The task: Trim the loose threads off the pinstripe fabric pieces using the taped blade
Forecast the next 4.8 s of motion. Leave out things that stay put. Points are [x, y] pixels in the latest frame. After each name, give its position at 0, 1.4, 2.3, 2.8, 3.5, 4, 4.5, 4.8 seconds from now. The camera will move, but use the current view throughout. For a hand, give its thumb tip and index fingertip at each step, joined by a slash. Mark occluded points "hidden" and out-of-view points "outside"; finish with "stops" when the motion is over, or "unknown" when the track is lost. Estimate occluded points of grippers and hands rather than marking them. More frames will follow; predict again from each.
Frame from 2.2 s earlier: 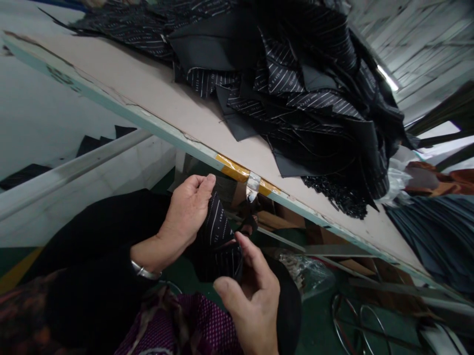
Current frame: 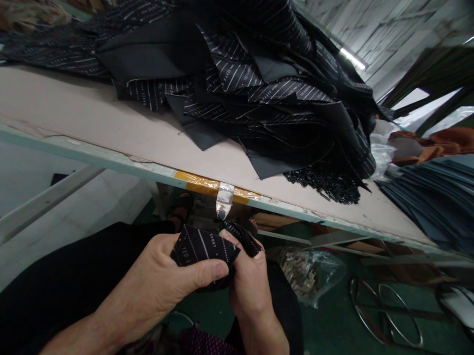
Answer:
black pinstripe fabric piece with zipper: [211, 250] [205, 237] [208, 231] [213, 236] [207, 235] [207, 237] [214, 235] [215, 238]
left hand: [227, 263]/[218, 263] [220, 218]/[212, 232] [224, 218]/[212, 233] [219, 215]/[211, 232] [222, 218]/[222, 223] [221, 220]/[221, 225] [218, 218]/[215, 226] [216, 213]/[211, 221]
right hand: [222, 233]/[223, 248] [233, 227]/[235, 249] [229, 222]/[228, 244] [225, 219]/[220, 228] [225, 224]/[220, 240] [225, 225]/[222, 244] [226, 220]/[221, 236] [228, 229]/[225, 238]

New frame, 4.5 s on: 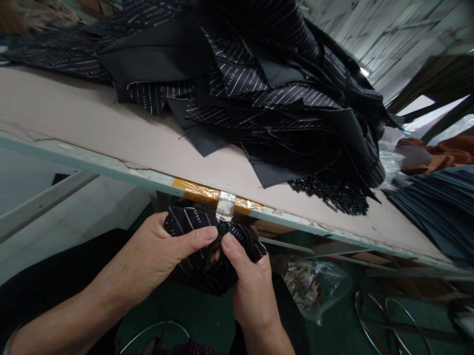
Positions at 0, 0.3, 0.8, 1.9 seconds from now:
black pinstripe fabric piece with zipper: [213, 251] [213, 255] [220, 224] hidden
right hand: [225, 235]/[220, 252] [228, 245]/[225, 253] [245, 191]/[246, 192] unknown

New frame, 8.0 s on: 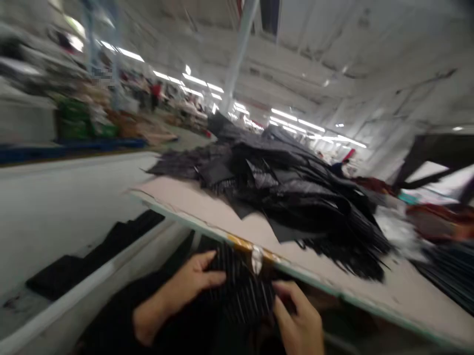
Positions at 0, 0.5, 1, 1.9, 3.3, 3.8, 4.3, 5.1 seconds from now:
black pinstripe fabric piece with zipper: [241, 288] [210, 277] [208, 277] [250, 307] [259, 327] [259, 325] [249, 315] [254, 310]
small black zipper slider: hidden [270, 301] [267, 292] stops
left hand: [231, 281]/[234, 273] [209, 260]/[206, 251] [205, 260]/[201, 249] [240, 296]/[239, 291] [273, 322]/[266, 321] [272, 305]/[265, 324] [266, 294]/[257, 309] [269, 292]/[263, 303]
right hand: [278, 284]/[276, 279] [270, 307]/[272, 307] [264, 297]/[265, 298] [272, 325]/[280, 295] [269, 336]/[276, 327] [274, 317]/[273, 335] [275, 306]/[275, 326] [273, 299]/[274, 319]

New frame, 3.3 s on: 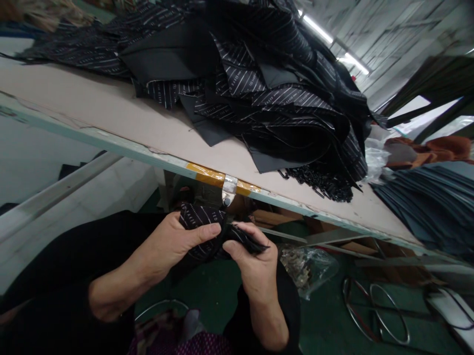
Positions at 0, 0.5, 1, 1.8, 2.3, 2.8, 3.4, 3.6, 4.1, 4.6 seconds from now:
black pinstripe fabric piece with zipper: [211, 237] [209, 236] [198, 228] [205, 222] [207, 222] [207, 220] [211, 218] [211, 217] [211, 217] [214, 211]
left hand: [227, 231]/[221, 229] [226, 217]/[218, 233] [221, 206]/[210, 221] [225, 203]/[219, 214] [225, 204]/[220, 214] [226, 201]/[220, 214] [225, 202]/[221, 213] [225, 200]/[220, 212] [222, 203]/[218, 215] [225, 196]/[219, 212]
right hand: [224, 240]/[231, 233] [228, 226]/[227, 240] [232, 215]/[232, 230] [230, 209]/[231, 226] [230, 211]/[230, 225] [230, 207]/[231, 223] [230, 207]/[229, 222] [229, 207]/[230, 222] [228, 206]/[228, 221] [229, 200]/[227, 208]

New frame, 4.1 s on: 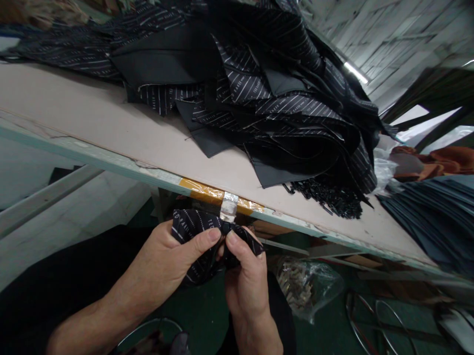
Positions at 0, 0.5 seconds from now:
left hand: [221, 230]/[216, 244] [225, 221]/[217, 241]
right hand: [228, 235]/[228, 252] [230, 227]/[227, 235]

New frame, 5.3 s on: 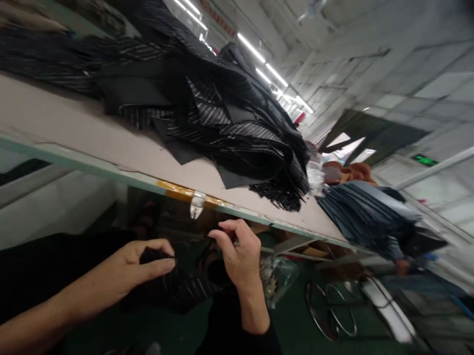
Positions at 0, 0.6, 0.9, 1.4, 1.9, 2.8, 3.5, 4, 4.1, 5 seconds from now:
black pinstripe fabric piece with zipper: hidden [154, 283] [156, 283] [152, 282] [156, 279] [165, 272] [168, 246] [162, 238] [163, 238] [168, 232]
right hand: [215, 226]/[217, 227] [181, 223]/[188, 223] [181, 224]/[188, 224] [180, 223]/[188, 223] [214, 222]/[213, 207] [190, 268]/[179, 266] [196, 246]/[196, 247] [194, 234]/[189, 257] [194, 232]/[190, 255] [195, 226]/[190, 244]

